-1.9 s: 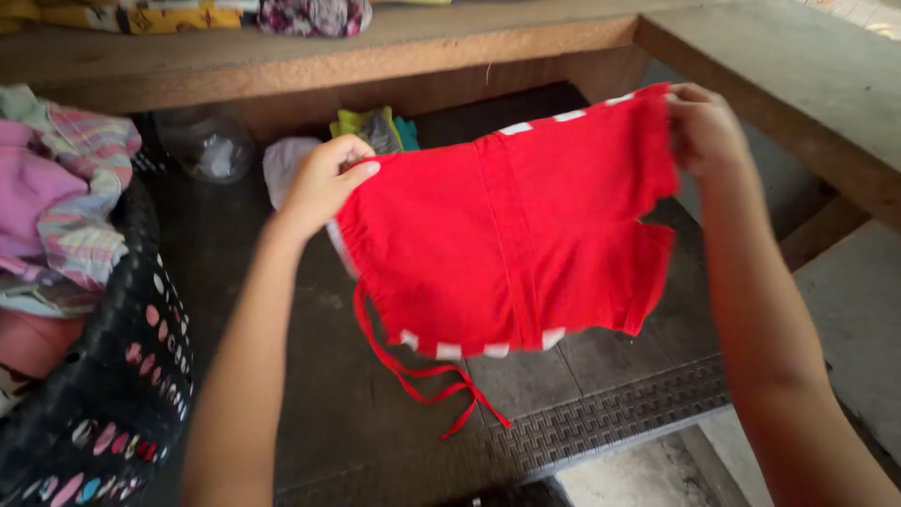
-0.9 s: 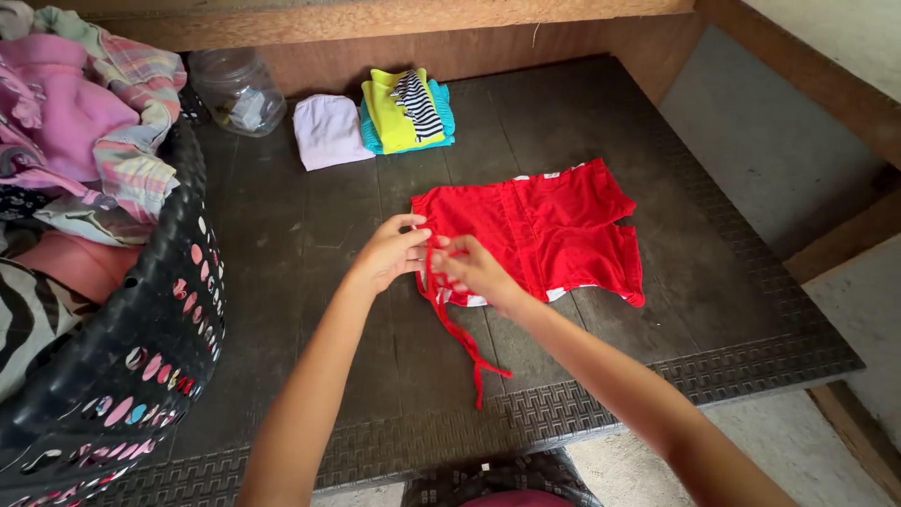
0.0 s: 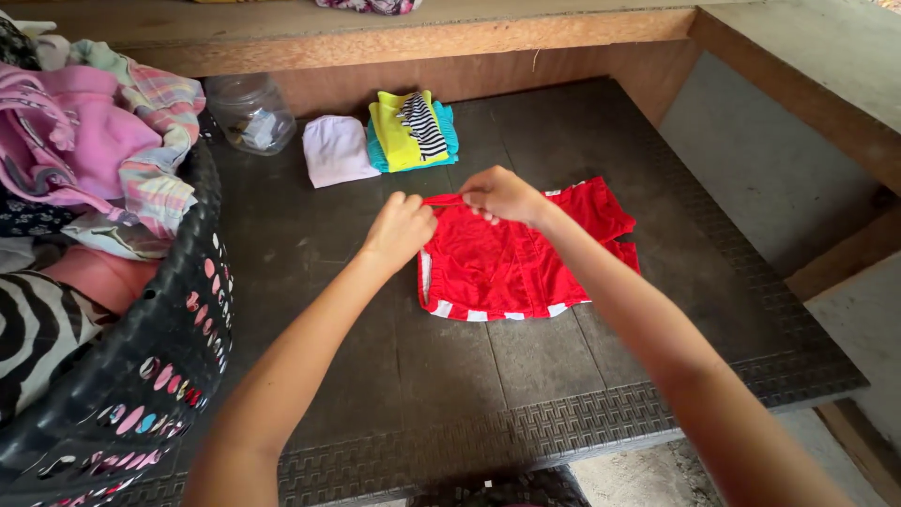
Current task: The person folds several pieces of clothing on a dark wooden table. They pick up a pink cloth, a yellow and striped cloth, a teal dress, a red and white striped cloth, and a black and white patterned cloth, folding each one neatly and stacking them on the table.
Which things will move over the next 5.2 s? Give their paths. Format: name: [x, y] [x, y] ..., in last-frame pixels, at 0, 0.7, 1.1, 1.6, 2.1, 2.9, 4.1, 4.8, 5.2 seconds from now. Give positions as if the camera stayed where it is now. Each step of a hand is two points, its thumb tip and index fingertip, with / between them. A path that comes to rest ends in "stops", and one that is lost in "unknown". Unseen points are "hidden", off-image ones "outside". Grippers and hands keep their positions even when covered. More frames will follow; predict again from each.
left hand: [419, 230]/[420, 228] [433, 234]/[437, 233] [429, 241]/[437, 234] [407, 256]/[404, 248] [428, 309]/[435, 301] [432, 260]/[427, 250] [428, 241]/[434, 235] [437, 252]/[431, 241] [470, 251]/[480, 227]
right hand: [467, 197]/[460, 200] [438, 247]/[438, 242] [447, 236]/[456, 232] [462, 259]/[462, 244] [629, 313]/[620, 300] [623, 248]/[627, 236] [635, 227]/[627, 215] [628, 230]/[619, 220] [640, 235]/[637, 228]

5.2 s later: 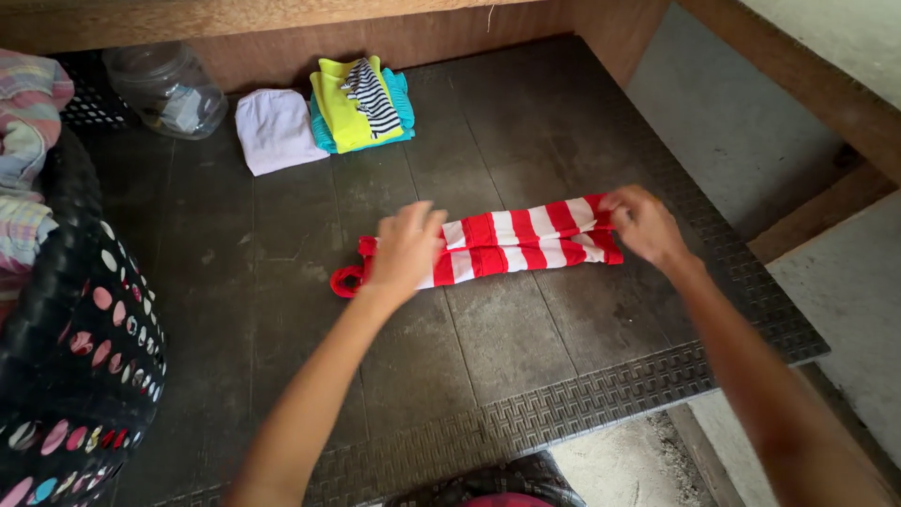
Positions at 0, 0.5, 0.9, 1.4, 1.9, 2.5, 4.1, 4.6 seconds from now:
red and white striped romper: [486, 244] [480, 248] [396, 270] [412, 252] [400, 243] [352, 224] [232, 145] [232, 145]
black and white floral dress: outside outside outside outside outside outside outside [177, 255]
left hand: [430, 245]/[437, 218] [441, 276]/[431, 241] [366, 238]/[375, 233] [381, 237]/[372, 217] [361, 216]/[394, 236] [316, 202]/[331, 196] [143, 218]/[61, 188] outside
right hand: [611, 212]/[607, 203] [550, 218]/[552, 204] [405, 244]/[402, 232] [443, 236]/[471, 212] [422, 234]/[419, 210] [377, 194]/[383, 185] outside unknown

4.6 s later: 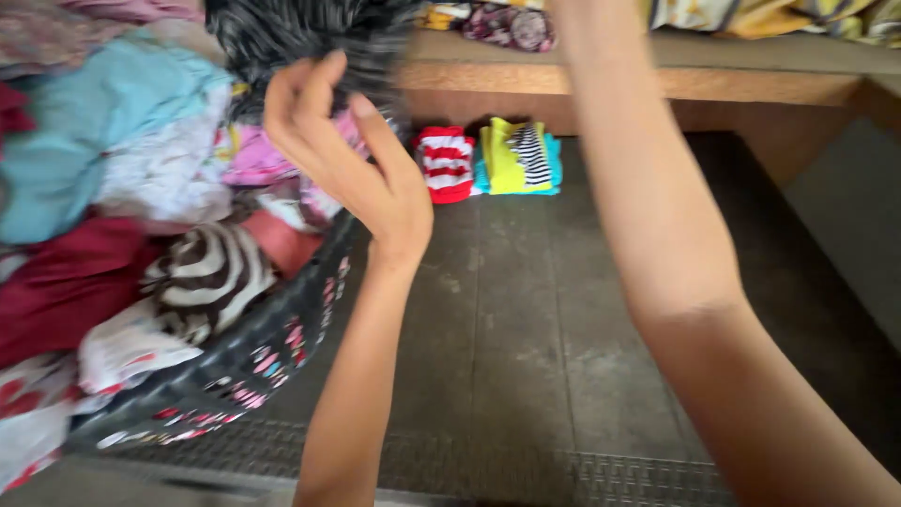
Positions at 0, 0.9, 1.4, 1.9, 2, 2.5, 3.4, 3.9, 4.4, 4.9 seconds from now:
black and white floral dress: [490, 182] [602, 214] [551, 211] [647, 166] [626, 196] [580, 258] [611, 252] [677, 208] [627, 203] [590, 224]
left hand: [360, 98]/[334, 63] [631, 52]/[642, 30] outside [563, 4]/outside [549, 91]/[539, 54] [532, 319]/[561, 300] [685, 100]/[688, 81] [691, 22]/[699, 9] unknown

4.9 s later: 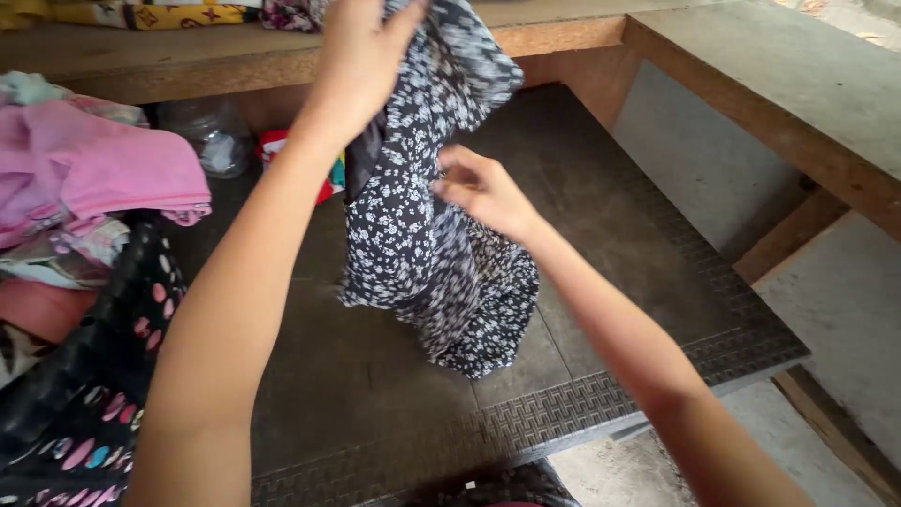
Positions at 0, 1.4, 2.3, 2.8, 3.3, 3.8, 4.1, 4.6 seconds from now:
black and white floral dress: [427, 218] [471, 268] [460, 258] [463, 256] [467, 255] [466, 269] stops
left hand: [422, 5]/outside [321, 336]/[344, 321] [336, 272]/[336, 263] [346, 293]/[331, 256] [346, 281]/[321, 247] [373, 251]/[351, 238] [363, 245]/[357, 234] [341, 276]/[340, 257]
right hand: [430, 188]/[435, 164] [625, 311]/[602, 300] [575, 216]/[578, 213] [580, 220]/[587, 215] [578, 217]/[591, 210] [515, 208]/[499, 186] [520, 208]/[515, 185] [573, 247]/[552, 232]

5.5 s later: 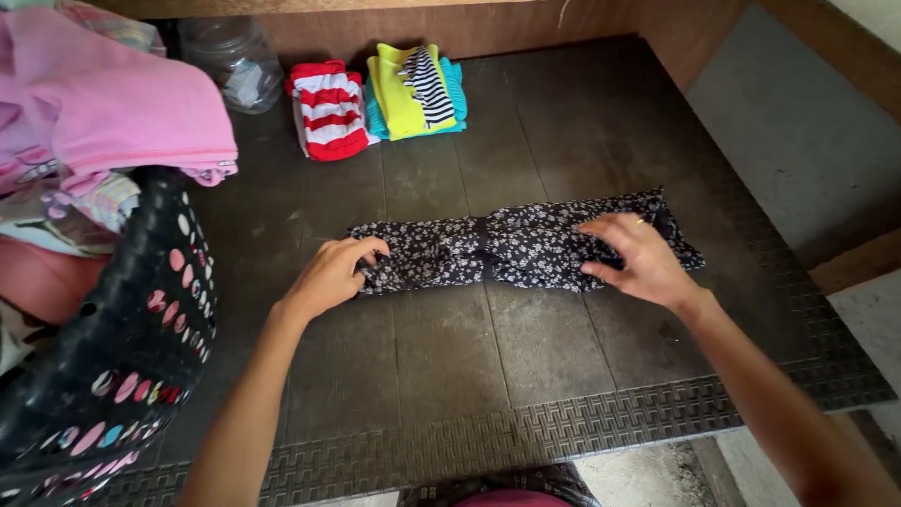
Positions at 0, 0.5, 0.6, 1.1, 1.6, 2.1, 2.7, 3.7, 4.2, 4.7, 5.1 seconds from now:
black and white floral dress: [510, 248] [507, 253] [511, 249] [546, 230] [585, 233] [600, 240] [590, 240] [594, 113] [568, 147] [532, 135] [460, 60]
yellow cloth with striped panel: [412, 90] [412, 90] [412, 90] [412, 90] [412, 90] [412, 90] [412, 90] [412, 90] [419, 73] [415, 77] [339, 53]
left hand: [358, 272]/[376, 258] [381, 260]/[343, 245] [384, 268]/[353, 252] [438, 193]/[442, 179] [518, 204]/[516, 192] [550, 233]/[542, 220] [562, 238]/[561, 242] [510, 106]/[509, 108] [407, 104]/[407, 112] [402, 84]/[410, 86] [322, 63]/[325, 42]
right hand: [592, 270]/[588, 242] [521, 258]/[514, 226] [499, 275]/[494, 240] [467, 279]/[499, 210] [571, 234]/[557, 233] [611, 244]/[609, 238] [617, 256]/[584, 266] [610, 114]/[601, 97] [571, 132]/[565, 141] [540, 121]/[526, 122] [474, 40]/[459, 44]

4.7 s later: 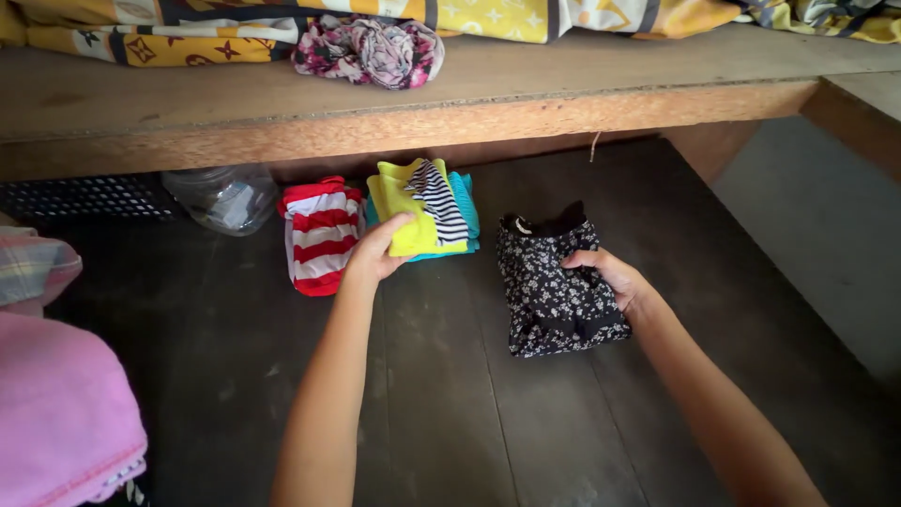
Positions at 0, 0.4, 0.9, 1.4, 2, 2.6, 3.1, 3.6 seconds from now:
black and white floral dress: [559, 284] [473, 203] [419, 208] [414, 216] [532, 202] [494, 207] [502, 217] [499, 274]
yellow cloth with striped panel: [421, 207] [337, 199] [314, 229] [319, 228] [413, 200] [397, 220] [412, 226] [381, 290]
folded teal dress: [463, 218] [463, 218] [463, 218] [468, 236] [481, 217] [444, 231] [456, 237] [456, 237]
left hand: [406, 213]/[415, 210] [317, 207]/[321, 182] [296, 242]/[301, 212] [300, 230]/[305, 206] [399, 208]/[398, 185] [379, 230]/[366, 206] [397, 239]/[374, 206] [296, 320]/[265, 281]
right hand: [566, 265]/[548, 260] [488, 176]/[470, 177] [424, 192]/[437, 173] [423, 210]/[443, 205] [542, 191]/[541, 186] [507, 198]/[512, 198] [517, 203]/[538, 194] [385, 268]/[388, 261]

